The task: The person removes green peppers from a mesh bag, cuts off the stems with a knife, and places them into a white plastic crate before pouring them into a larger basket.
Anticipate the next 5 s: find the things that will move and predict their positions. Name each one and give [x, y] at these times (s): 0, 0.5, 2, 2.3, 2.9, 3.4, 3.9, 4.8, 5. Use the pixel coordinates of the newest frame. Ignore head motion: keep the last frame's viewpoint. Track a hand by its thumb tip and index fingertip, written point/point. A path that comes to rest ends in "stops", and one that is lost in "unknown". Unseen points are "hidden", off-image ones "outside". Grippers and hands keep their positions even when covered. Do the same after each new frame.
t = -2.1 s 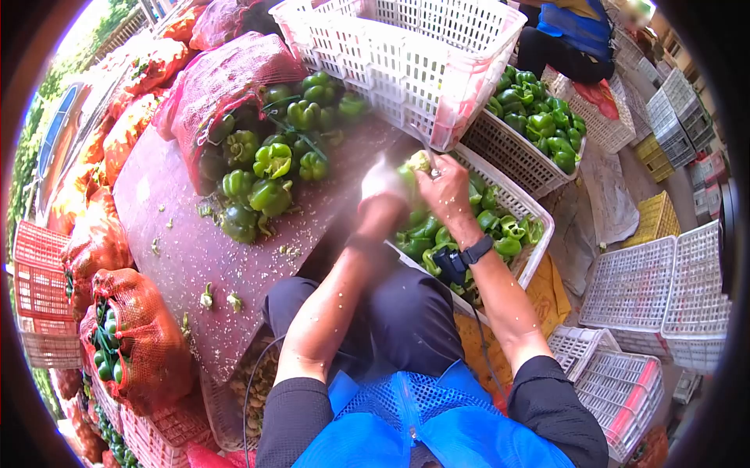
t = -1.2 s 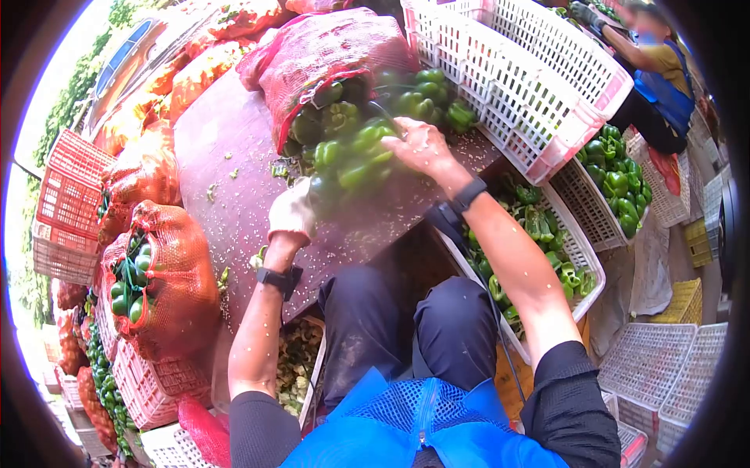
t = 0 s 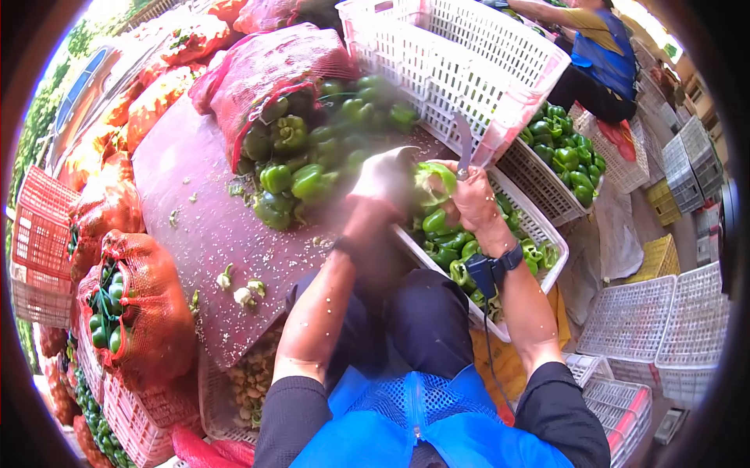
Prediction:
curved knife: [464, 143] [508, 164] [494, 159] [498, 164] [466, 178] [413, 166] [401, 199] [451, 166] [461, 162]
green bell pepper: [432, 184] [474, 190] [468, 188] [470, 194] hidden hidden hidden hidden hidden
green bell pepper: [312, 184] [312, 184] [312, 184] [312, 184] [312, 179] [312, 175] [357, 158] [414, 189] [422, 188]
left hand: [417, 176]/[415, 158] [470, 186]/[463, 170] [463, 189]/[462, 170] [421, 145]/[412, 136] [341, 170]/[323, 161] [313, 169]/[305, 155] [366, 187]/[354, 155] [403, 177]/[404, 170] [393, 163]/[408, 165]
right hand: [431, 179]/[422, 174] [474, 186]/[472, 173] [461, 181]/[461, 176] [468, 189]/[468, 179] [464, 201]/[471, 188] [409, 188]/[407, 196] [408, 208]/[412, 232] [422, 210]/[426, 173] [435, 202]/[436, 175]

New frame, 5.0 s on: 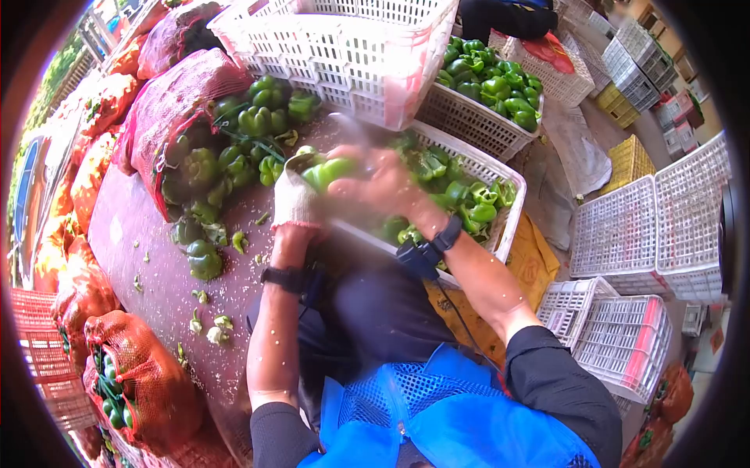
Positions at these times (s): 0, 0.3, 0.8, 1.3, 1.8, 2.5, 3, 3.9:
curved knife: [352, 135] [426, 122] [420, 134] [415, 147] [409, 159] [414, 156] [326, 169] hidden
green bell pepper: [330, 174] [359, 164] [393, 181] [393, 176] [385, 152] hidden hidden hidden
left hand: [292, 160]/[311, 156] [307, 139]/[339, 136] [398, 172]/[405, 167] [386, 182]/[396, 175] [392, 179]/[386, 179] [404, 174]/[401, 168] [342, 151]/[343, 149] [191, 248]/[185, 233]
right hand: [336, 188]/[330, 158] [385, 144]/[381, 135] [427, 189]/[435, 149] [409, 189]/[401, 161] [396, 157]/[399, 143] [412, 173]/[407, 154] [321, 168]/[321, 164] [206, 182]/[189, 149]

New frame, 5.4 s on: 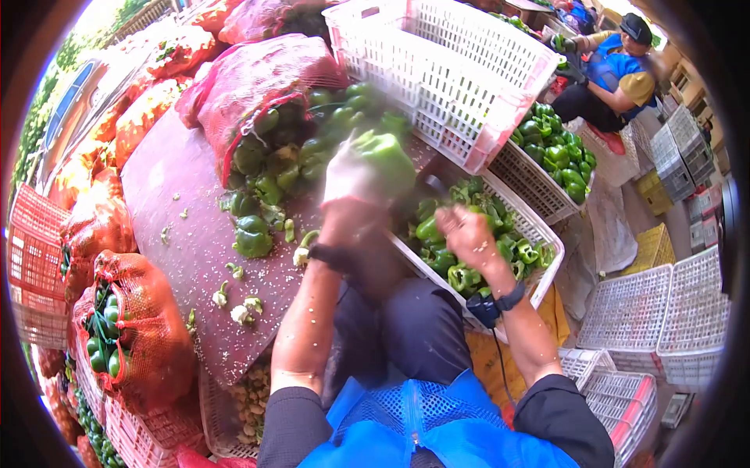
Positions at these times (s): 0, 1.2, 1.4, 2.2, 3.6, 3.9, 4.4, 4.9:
curved knife: [439, 193] [562, 224] [563, 221] [568, 211] [358, 191] [363, 190] [338, 161] [453, 178]
green bell pepper: [384, 164] [482, 205] [495, 222] [542, 223] hidden hidden hidden hidden
green bell pepper: [252, 236] [252, 236] [252, 236] [252, 236] [242, 224] [245, 224] [321, 191] [420, 200]
left hand: [391, 170]/[390, 140] [486, 230]/[487, 195] [483, 238]/[495, 212] [508, 220]/[499, 199] [275, 221]/[257, 220] [230, 225]/[226, 225] [328, 211]/[322, 171] [404, 179]/[409, 173]
right hand: [435, 214]/[440, 223] [545, 231]/[543, 218] [507, 245]/[524, 209] [544, 222]/[541, 214] [365, 220]/[360, 210] [366, 220]/[361, 212] [319, 207]/[321, 177] [427, 229]/[433, 187]

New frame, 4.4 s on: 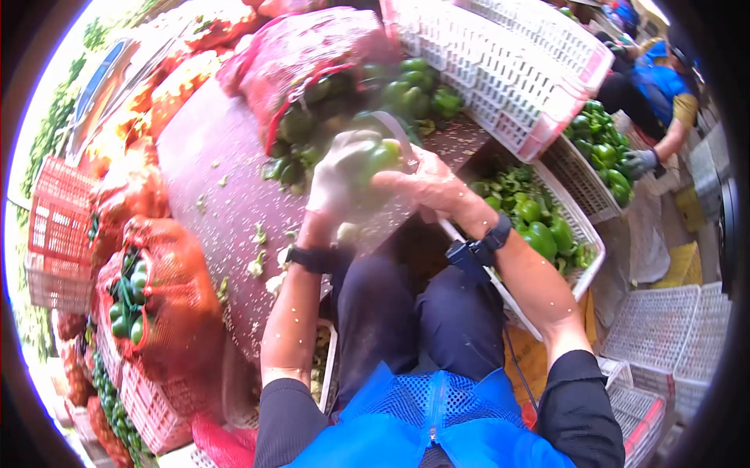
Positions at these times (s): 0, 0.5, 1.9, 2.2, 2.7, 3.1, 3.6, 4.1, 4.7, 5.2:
curved knife: [398, 133] [514, 163] [564, 186] [555, 186] [559, 173] [521, 163] [472, 154] [476, 184] [414, 158] [459, 127]
green bell pepper: [375, 164] [482, 184] [539, 197] [526, 199] [531, 191] [501, 186] hidden hidden hidden hidden
green bell pepper: hidden [288, 170] [288, 170] [288, 170] [288, 170] [288, 170] [288, 170] [298, 173] [310, 177] [425, 153]
left hand: [381, 185]/[379, 143] [460, 159]/[465, 153] [531, 208]/[518, 181] [520, 192]/[509, 182] [515, 193]/[513, 177] [501, 181]/[494, 166] [443, 166]/[439, 159] [286, 182]/[288, 181] [302, 171]/[306, 170] [393, 139]/[404, 124]
right hand: [377, 179]/[377, 149] [484, 213]/[494, 170] [535, 199]/[540, 189] [526, 211]/[526, 194] [526, 199]/[530, 187] [503, 199]/[508, 184] [451, 194]/[460, 186] [488, 212]/[489, 196] [408, 191]/[407, 162] [428, 171]/[431, 145]

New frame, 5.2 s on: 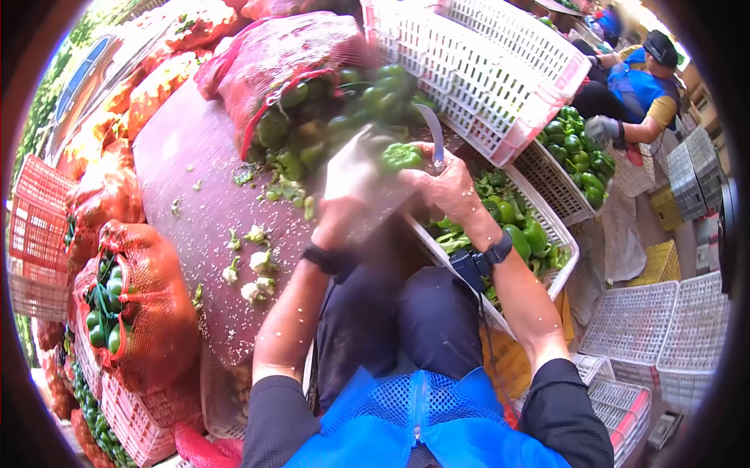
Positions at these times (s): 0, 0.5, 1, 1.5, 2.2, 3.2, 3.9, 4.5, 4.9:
curved knife: [435, 132] [482, 162] [524, 174] [510, 172] [472, 174] [498, 173] [450, 193] [292, 144] [316, 134]
green bell pepper: [401, 158] [460, 183] [498, 193] [470, 184] [467, 192] hidden hidden hidden hidden
green bell pepper: hidden hidden hidden hidden hidden hidden hidden [289, 158] [305, 168]
left hand: [370, 143]/[381, 129] [451, 181]/[444, 153] [465, 190]/[454, 174] [470, 173]/[459, 164] [455, 195]/[454, 179] [479, 178]/[475, 169] [269, 202]/[268, 200] [298, 176]/[289, 165] [263, 166]/[271, 162]
right hand: [404, 176]/[406, 151] [465, 183]/[466, 164] [516, 183]/[492, 186] [488, 188]/[487, 173] [471, 198]/[472, 185] [481, 197]/[480, 185] [458, 209]/[458, 195] [297, 164]/[303, 148] [312, 167]/[318, 153]

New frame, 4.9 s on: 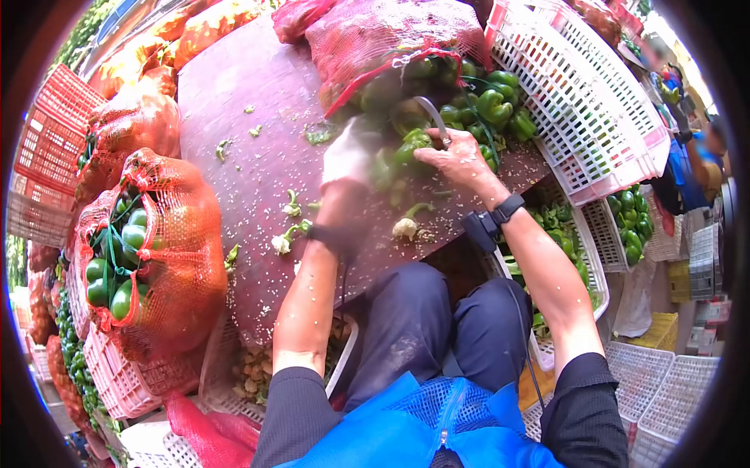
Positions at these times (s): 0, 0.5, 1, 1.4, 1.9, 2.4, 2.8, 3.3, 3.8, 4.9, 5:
curved knife: [435, 118] [513, 137] [616, 229] [595, 226] [603, 235] [592, 221] [598, 222] [575, 212] [550, 201] hidden hidden
green bell pepper: [412, 150] [489, 159] [588, 240] [577, 237] [565, 241] hidden hidden hidden hidden hidden hidden
left hand: [367, 133]/[372, 131] [485, 157]/[478, 142] [556, 198]/[551, 177] [571, 235]/[570, 229] [557, 219]/[556, 209] [572, 244]/[572, 234] [565, 212]/[561, 209] [484, 168]/[483, 161] [305, 118]/[304, 119] [316, 137]/[318, 130] [321, 147]/[329, 135]
right hand: [424, 152]/[427, 138] [495, 175]/[494, 160] [597, 242]/[588, 231] [576, 243]/[574, 236] [577, 251]/[574, 242] [570, 241]/[569, 235] [570, 236]/[573, 228] [551, 233]/[555, 229] [545, 221]/[548, 209] [398, 202]/[389, 186] [394, 206]/[386, 192]

